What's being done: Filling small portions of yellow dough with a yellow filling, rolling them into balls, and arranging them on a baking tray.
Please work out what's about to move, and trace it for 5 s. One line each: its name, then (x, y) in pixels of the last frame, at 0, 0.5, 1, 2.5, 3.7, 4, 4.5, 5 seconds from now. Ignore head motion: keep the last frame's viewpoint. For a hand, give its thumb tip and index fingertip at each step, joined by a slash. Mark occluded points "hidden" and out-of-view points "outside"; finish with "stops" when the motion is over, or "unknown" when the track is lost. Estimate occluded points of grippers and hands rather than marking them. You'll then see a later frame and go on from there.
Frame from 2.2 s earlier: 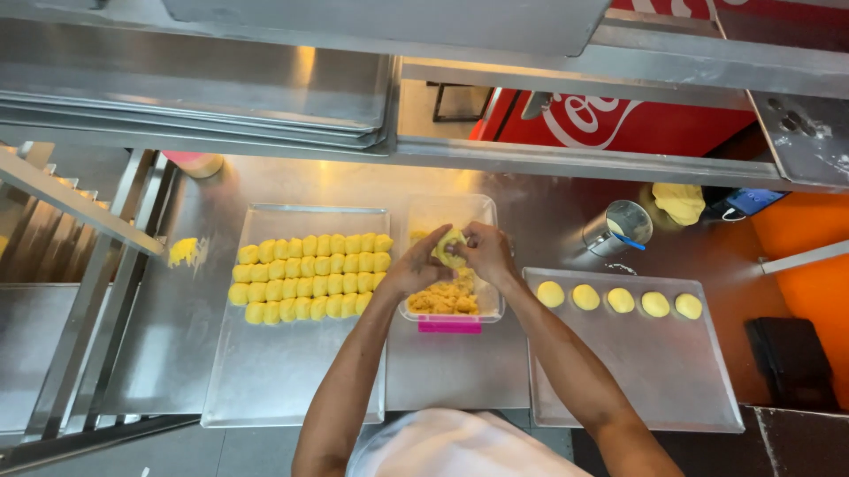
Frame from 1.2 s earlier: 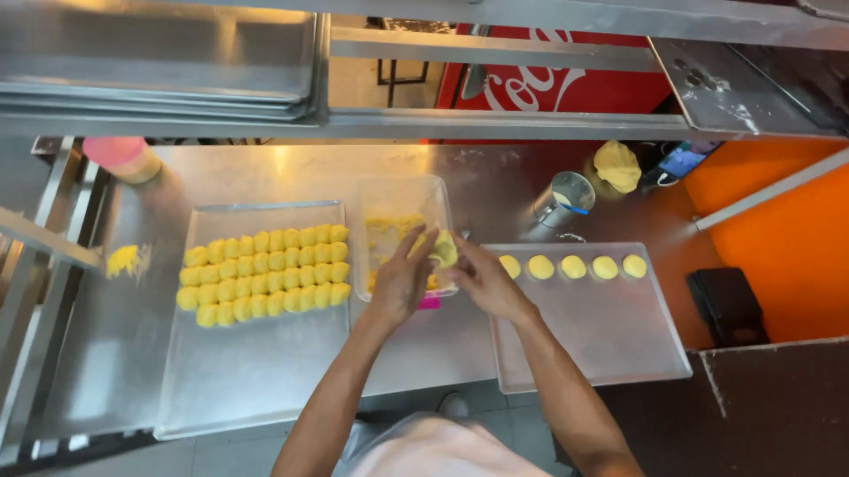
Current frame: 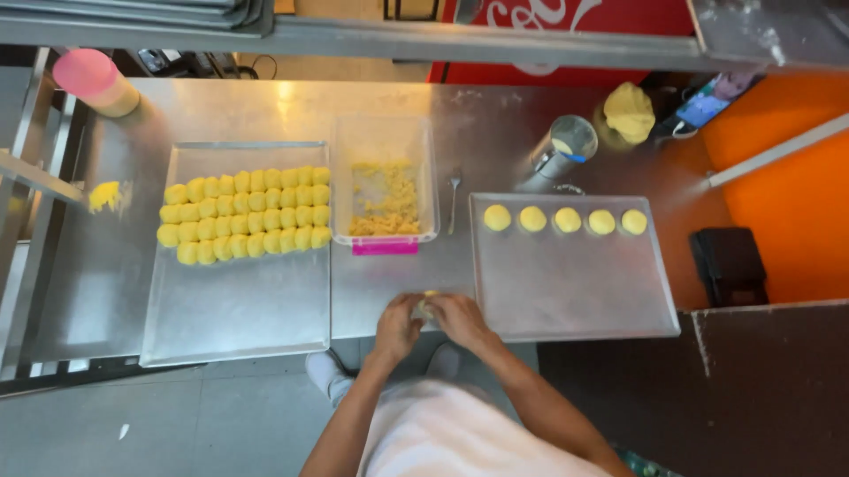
yellow dough ball: (426, 305) (430, 298) (423, 297) (640, 261) (647, 262) stops
yellow dough ball: (187, 252) (187, 252) (187, 252) (187, 252) (201, 241) (308, 248) (381, 229) (377, 209)
left hand: (422, 321)/(425, 298) (427, 293)/(417, 274) (320, 292)/(317, 283) (431, 299)/(426, 293) (206, 241)/(189, 228) (309, 246)/(303, 232) (331, 236)/(308, 213) (348, 216)/(330, 202)
right hand: (432, 309)/(425, 305) (446, 267)/(443, 254) (447, 258)/(438, 257) (629, 266)/(642, 252) (413, 223)/(412, 222) (298, 252)/(291, 221) (384, 227)/(384, 215) (359, 230)/(360, 223)

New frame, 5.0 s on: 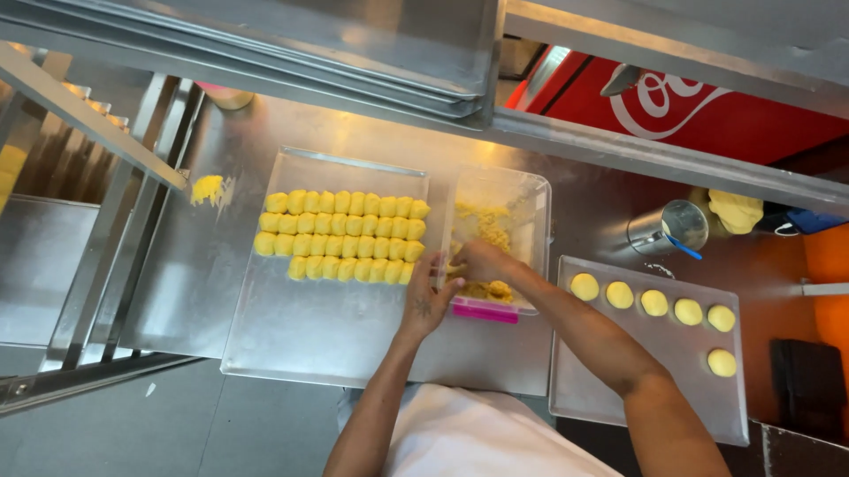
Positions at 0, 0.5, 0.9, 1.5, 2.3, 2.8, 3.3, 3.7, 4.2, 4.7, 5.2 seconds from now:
yellow dough ball: (482, 265) (479, 242) (503, 232) (517, 244) (475, 223) (462, 233) (540, 263) (594, 312) (681, 374) (527, 380) (504, 359)
left hand: (466, 277)/(444, 254) (442, 253)/(431, 235) (494, 192)/(523, 212) (522, 280)/(525, 228) (476, 262)/(474, 197) (471, 270)/(455, 208) (518, 285)/(551, 241) (600, 311)/(606, 298) (687, 413)/(713, 390) (511, 385)/(518, 362) (480, 337)/(475, 323)
right hand: (453, 276)/(452, 267) (485, 256)/(483, 239) (510, 236)/(508, 226) (528, 239)/(527, 237) (487, 251)/(483, 241) (490, 244)/(488, 236) (538, 280)/(541, 255) (604, 323)/(605, 311) (683, 407)/(677, 379) (548, 380)/(544, 373) (503, 313)/(512, 310)

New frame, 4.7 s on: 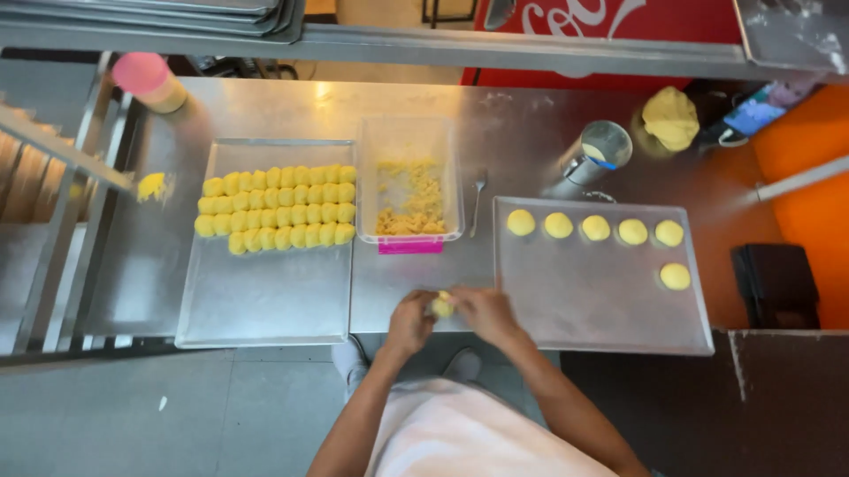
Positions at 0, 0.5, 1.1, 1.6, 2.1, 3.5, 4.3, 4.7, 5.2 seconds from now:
yellow dough ball: (442, 306) (425, 294) (662, 329) (713, 313) (678, 311) hidden (669, 312) stops
yellow dough ball: (236, 242) (236, 242) hidden hidden hidden (238, 239) (373, 256) (390, 262) hidden
left hand: (435, 318)/(439, 295) (403, 278)/(400, 268) (482, 307)/(484, 300) (538, 317)/(535, 309) (454, 305)/(452, 298) (219, 223)/(210, 235) (371, 243)/(362, 230) (360, 255)/(354, 221) (359, 221)/(339, 200)
right hand: (452, 298)/(450, 294) (416, 250)/(430, 249) (650, 336)/(673, 322) (670, 354)/(700, 347) (664, 317)/(672, 295) (467, 240)/(478, 225) (368, 248)/(356, 213) (374, 247)/(372, 237) (376, 191)/(378, 186)

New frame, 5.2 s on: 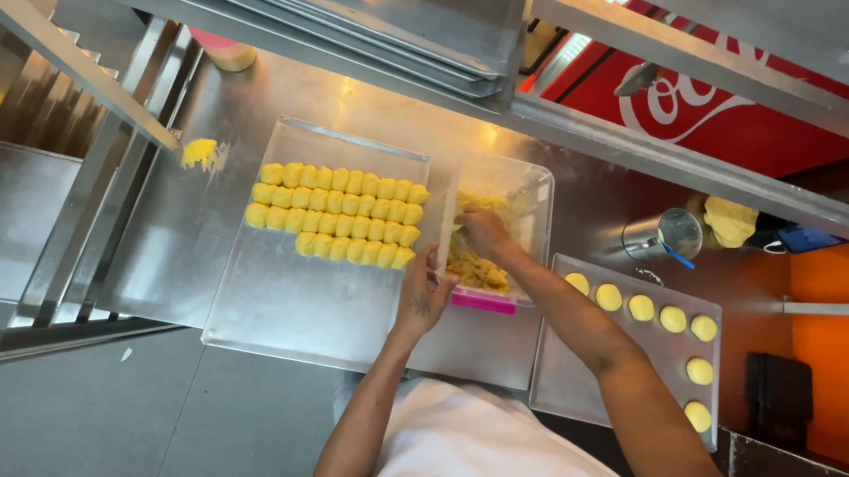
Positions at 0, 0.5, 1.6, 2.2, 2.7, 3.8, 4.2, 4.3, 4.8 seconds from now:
yellow dough ball: hidden hidden hidden (517, 233) (521, 234) (423, 221) (431, 249) (433, 252) (420, 268)
left hand: (456, 277)/(435, 245) (459, 279)/(440, 243) (458, 278)/(444, 252) (516, 188)/(538, 212) (525, 271)/(527, 207) (435, 265)/(407, 202) (441, 288)/(424, 223) (444, 292)/(427, 226) (430, 302)/(415, 243)
right hand: (454, 228)/(455, 221) (441, 258)/(452, 253) (466, 243)/(463, 227) (519, 239)/(521, 229) (529, 235)/(533, 225) (471, 205)/(470, 194) (463, 200)/(471, 198) (463, 200)/(465, 198) (471, 202)/(466, 187)

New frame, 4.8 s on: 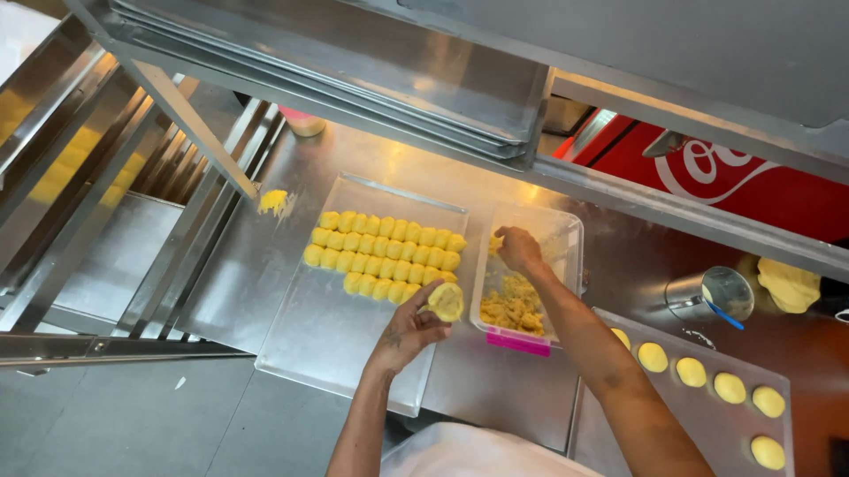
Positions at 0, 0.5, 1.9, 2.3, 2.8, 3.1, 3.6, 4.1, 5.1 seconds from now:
yellow dough ball: (446, 302) (450, 303) (711, 381) (684, 376) (657, 447) (534, 417) (516, 397) (513, 401) (635, 445)
left hand: (452, 334)/(442, 281) (455, 336)/(446, 285) (676, 387)/(723, 375) (665, 377)/(680, 375) outside (519, 418)/(524, 395) (511, 393)/(509, 393) (508, 398)/(507, 397) (548, 410)/(567, 418)
right hand: (500, 250)/(497, 236) (486, 260)/(487, 254) (676, 405)/(719, 362) (669, 402)/(694, 371) outside/(659, 450) (531, 413)/(524, 410) (523, 400)/(521, 393) (523, 404)/(518, 401) (621, 456)/(641, 436)

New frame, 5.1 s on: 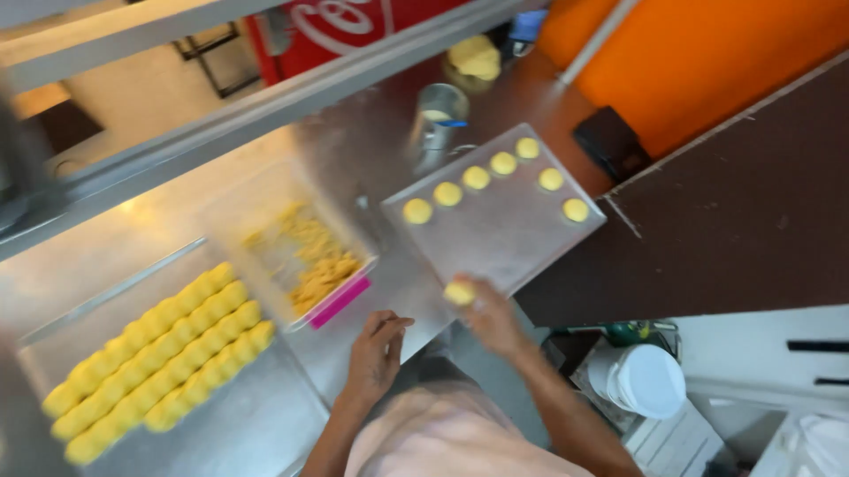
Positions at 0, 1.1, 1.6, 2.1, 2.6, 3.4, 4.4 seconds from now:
yellow dough ball: (459, 291) (527, 188) (534, 193) stops
yellow dough ball: (161, 417) (161, 417) (161, 417) (182, 406) (224, 381) (318, 340) (295, 266)
left hand: (397, 330)/(412, 323) (398, 328)/(399, 318) (153, 425)/(153, 406) (166, 391)/(174, 410) (220, 394)/(202, 376) (306, 350)/(289, 338) (285, 311)/(251, 297)
right hand: (461, 306)/(458, 279) (509, 210)/(520, 186) (481, 229)/(483, 228) (435, 196)/(431, 198) (337, 312)/(319, 300) (326, 339)/(318, 331) (298, 270)/(290, 265)

